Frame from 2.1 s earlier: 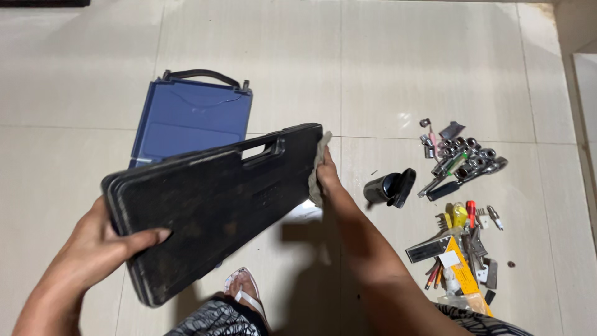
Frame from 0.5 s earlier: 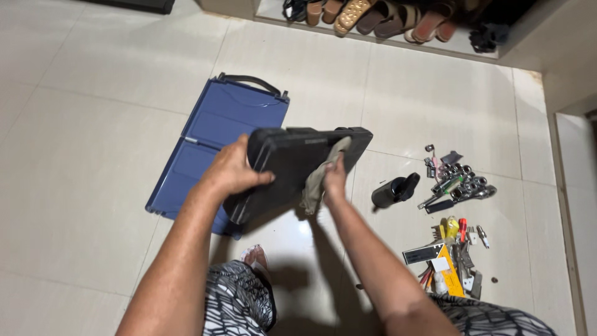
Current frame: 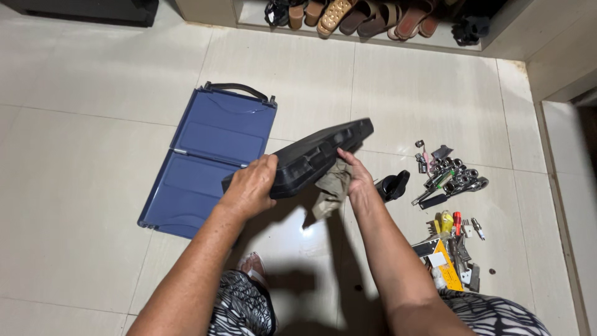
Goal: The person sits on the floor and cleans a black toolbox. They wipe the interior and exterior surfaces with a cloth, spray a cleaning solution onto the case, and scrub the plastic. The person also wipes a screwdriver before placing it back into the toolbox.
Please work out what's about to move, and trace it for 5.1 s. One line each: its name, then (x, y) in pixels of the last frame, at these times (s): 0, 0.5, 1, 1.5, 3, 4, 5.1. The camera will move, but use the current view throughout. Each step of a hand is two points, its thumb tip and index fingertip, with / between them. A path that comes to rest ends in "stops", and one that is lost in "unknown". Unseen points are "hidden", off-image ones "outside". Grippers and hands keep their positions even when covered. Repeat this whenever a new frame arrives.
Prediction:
black plastic toolbox: (300, 161) (304, 162) (329, 173) (296, 174) (304, 192) (309, 186) (294, 170)
beige cleaning cloth: (332, 189) (333, 191) (330, 210) (310, 207) (321, 204) (332, 189) (392, 139)
left hand: (272, 202)/(271, 168) (280, 216)/(285, 183) (287, 213)/(295, 192) (297, 191)/(288, 190) (301, 190)/(300, 187) (312, 180)/(308, 182) (305, 161)/(305, 162)
right hand: (339, 150)/(335, 152) (336, 155)/(332, 156) (324, 177)/(325, 179) (296, 178)/(296, 182) (308, 194)/(312, 190) (319, 179)/(326, 172) (356, 150)/(349, 142)

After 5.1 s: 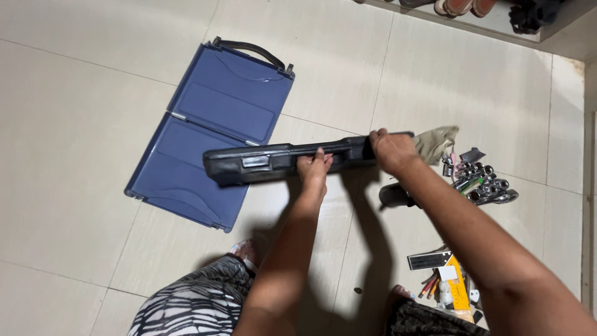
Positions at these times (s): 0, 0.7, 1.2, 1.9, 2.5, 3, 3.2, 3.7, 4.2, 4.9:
black plastic toolbox: (306, 159) (313, 162) (312, 163) (337, 182) (346, 169) (349, 170) (349, 170) (352, 177) (341, 192) (335, 189)
beige cleaning cloth: (434, 145) (429, 135) (433, 138) (458, 141) (433, 262) (462, 258) (489, 272) (539, 268) (502, 274) (448, 236)
black spray bottle: (396, 195) (396, 195) (396, 195) (396, 195) (398, 263) (416, 261) (443, 257) (585, 249) (554, 247) (567, 241)
ratchet wrench with black handle: (494, 199) (494, 199) (494, 199) (494, 199) (494, 199) (494, 199) (494, 199) (494, 199) (494, 199) (527, 206)
left hand: (320, 150)/(320, 151) (279, 174)/(271, 152) (267, 165)/(269, 156) (277, 149)/(276, 145) (259, 157)/(254, 154) (273, 186)/(262, 164) (333, 238)/(334, 226) (337, 282)/(343, 267) (328, 307)/(337, 287) (312, 266)/(313, 269)
right hand: (386, 150)/(379, 138) (386, 150)/(384, 152) (388, 154)/(386, 156) (406, 126)/(404, 117) (414, 277)/(381, 269) (436, 249)/(418, 247) (448, 255)/(453, 241) (554, 241)/(594, 248) (520, 242)/(538, 263) (452, 207)/(459, 216)

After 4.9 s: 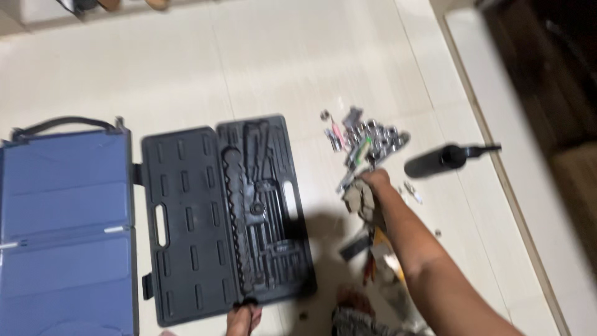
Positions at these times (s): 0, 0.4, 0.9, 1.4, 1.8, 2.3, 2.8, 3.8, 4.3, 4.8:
beige cleaning cloth: (361, 201) (394, 191) (357, 257) (308, 264) (232, 267) (270, 234) (270, 253) (259, 235) (268, 236) (287, 201)
ratchet wrench with black handle: (384, 159) (392, 165) (268, 304) outside outside outside outside outside outside hidden
left hand: (252, 301)/(257, 301) (249, 292)/(249, 292) (258, 203)/(266, 219) (206, 254)/(212, 260) (263, 274)/(269, 278) (280, 301)/(289, 315) (267, 305)/(281, 312) (272, 333)/(265, 318) outside/(276, 324) outside
right hand: (351, 172)/(363, 175) (393, 157)/(385, 162) (315, 210)/(312, 211) (330, 219)/(308, 216) (242, 287)/(242, 255) (288, 233)/(293, 210) (287, 216)/(263, 226) (256, 244)/(282, 205) (285, 225)/(295, 181) (321, 169)/(304, 162)

